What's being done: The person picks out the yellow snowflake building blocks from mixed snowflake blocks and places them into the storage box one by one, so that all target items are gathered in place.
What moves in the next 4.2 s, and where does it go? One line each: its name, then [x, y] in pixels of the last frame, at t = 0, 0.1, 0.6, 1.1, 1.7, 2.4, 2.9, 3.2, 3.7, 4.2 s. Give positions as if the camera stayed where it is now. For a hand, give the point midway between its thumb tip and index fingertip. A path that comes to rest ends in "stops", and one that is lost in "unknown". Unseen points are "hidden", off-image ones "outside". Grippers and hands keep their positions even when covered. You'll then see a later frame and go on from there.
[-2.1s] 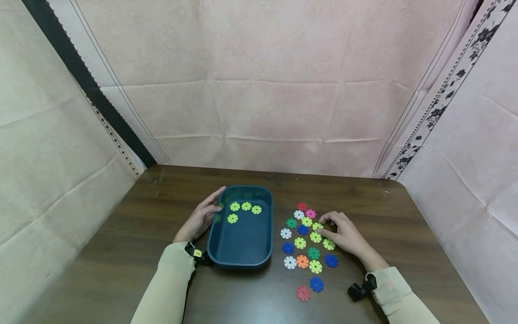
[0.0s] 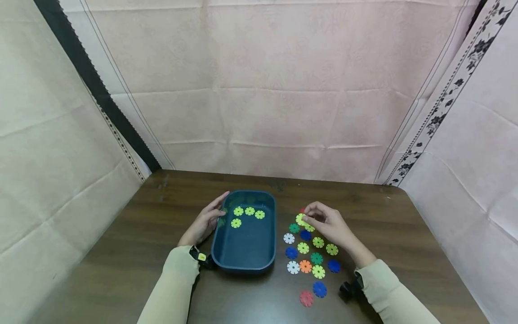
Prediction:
yellow snowflake block: [301, 220] [293, 218] [252, 215] [249, 220] stops
right hand: [302, 217] [294, 215] [251, 211] [245, 216] [243, 217] [244, 221] [251, 222] [258, 221] [294, 222] [319, 230]

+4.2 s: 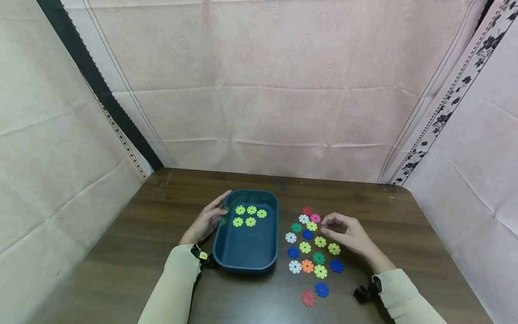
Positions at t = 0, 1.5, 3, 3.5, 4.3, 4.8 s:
yellow snowflake block: [320, 241] [321, 239] [324, 236] [323, 236] [262, 216] [263, 220]
right hand: [321, 230] [320, 240] [322, 236] [322, 233] [258, 214] [256, 217]

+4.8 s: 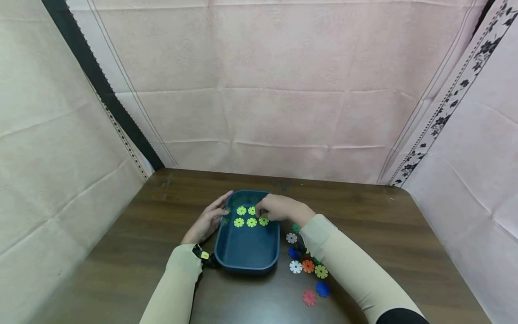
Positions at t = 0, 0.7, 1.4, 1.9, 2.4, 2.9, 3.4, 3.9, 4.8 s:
right hand: [257, 218] [252, 217] [257, 220] [273, 222] [293, 225] [323, 227] [340, 238] [334, 247] [335, 244]

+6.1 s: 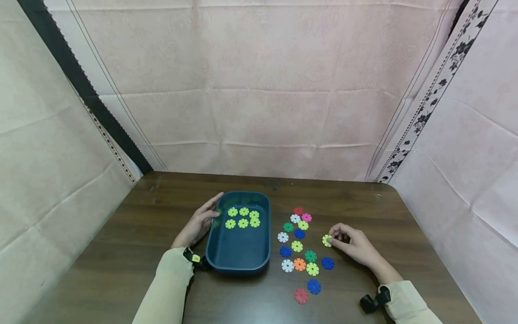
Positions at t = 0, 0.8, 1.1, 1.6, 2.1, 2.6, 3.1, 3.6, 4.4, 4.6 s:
yellow snowflake block: [328, 240] [294, 233] [257, 226] [229, 228] stops
right hand: [329, 238] [294, 230] [255, 223] [228, 225] [231, 217] [246, 213] [265, 213] [295, 222] [305, 228] [304, 229]

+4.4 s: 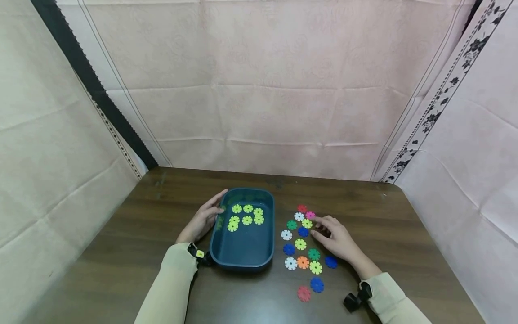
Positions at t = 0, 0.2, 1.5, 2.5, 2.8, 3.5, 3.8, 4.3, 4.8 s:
yellow snowflake block: [307, 223] [307, 223] [315, 231] [316, 230] [316, 229] [307, 222] [292, 219] [251, 221] [244, 225]
right hand: [309, 227] [308, 227] [312, 229] [314, 228] [314, 227] [306, 219] [291, 217] [249, 218] [238, 222]

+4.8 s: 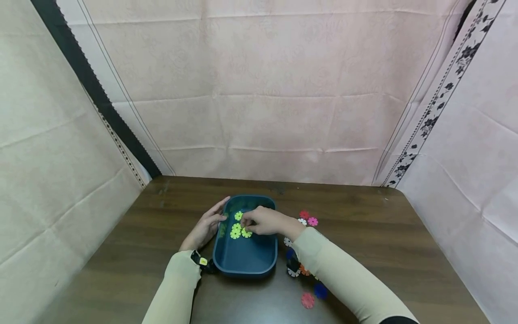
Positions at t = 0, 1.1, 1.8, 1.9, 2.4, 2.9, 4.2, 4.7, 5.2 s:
right hand: [241, 229] [235, 226] [241, 225] [242, 224] [249, 221] [278, 220] [305, 250] stops

